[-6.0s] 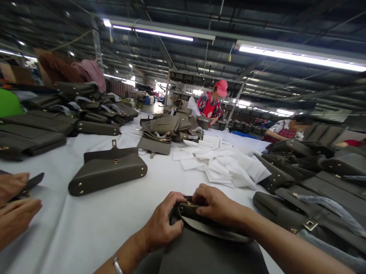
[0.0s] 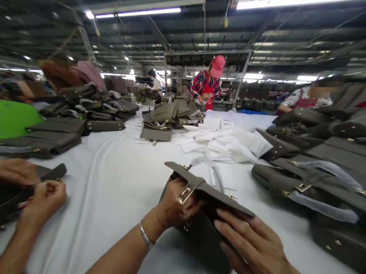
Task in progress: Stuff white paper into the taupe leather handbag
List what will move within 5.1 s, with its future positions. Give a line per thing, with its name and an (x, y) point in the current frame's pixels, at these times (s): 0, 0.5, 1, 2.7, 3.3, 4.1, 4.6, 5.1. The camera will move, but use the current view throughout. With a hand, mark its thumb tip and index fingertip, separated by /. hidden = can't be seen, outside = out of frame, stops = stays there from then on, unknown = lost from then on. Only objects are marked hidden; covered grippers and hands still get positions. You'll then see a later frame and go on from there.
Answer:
taupe leather handbag: (203, 221) (202, 212) (203, 206) hidden hidden (210, 204) (198, 225) (195, 223)
white foam paper sheet: (238, 183) (238, 183) (238, 183) (238, 183) (224, 167) (290, 154) (200, 185) (189, 188)
left hand: (205, 203)/(199, 203) (182, 218)/(178, 229) (167, 200)/(168, 207) unknown
right hand: (223, 240)/(214, 220) (209, 190)/(207, 190) (198, 173)/(198, 173) (244, 162)/(246, 148) (219, 178)/(227, 164) (297, 170)/(304, 142) (211, 175)/(208, 163) (210, 180)/(208, 179)

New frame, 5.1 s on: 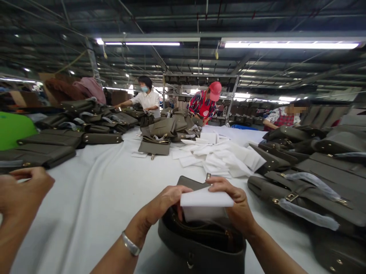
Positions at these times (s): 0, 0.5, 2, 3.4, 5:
taupe leather handbag: (201, 240) (202, 251) (208, 237) (209, 245) (202, 254)
white foam paper sheet: (206, 201) (199, 213) (224, 204) (199, 230) (191, 218)
left hand: (182, 191)/(195, 196) (196, 225)/(193, 214) (189, 241)/(191, 233) (189, 253)/(191, 242) (185, 247)/(186, 228)
right hand: (212, 195)/(210, 194) (207, 196)/(200, 187) (233, 200)/(230, 198) (203, 244)/(197, 219) (192, 234)/(200, 235)

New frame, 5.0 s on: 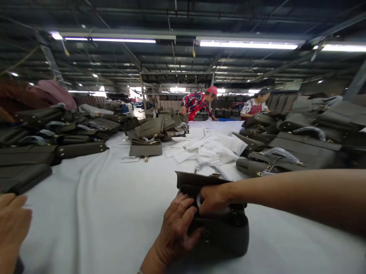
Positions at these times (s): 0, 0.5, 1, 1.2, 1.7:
taupe leather handbag: (214, 225) (212, 217) stops
white foam paper sheet: (199, 200) (196, 203) (192, 206) (193, 198) (193, 203)
left hand: (199, 224)/(197, 209) (191, 212)/(177, 185) (189, 207)/(176, 186) stops

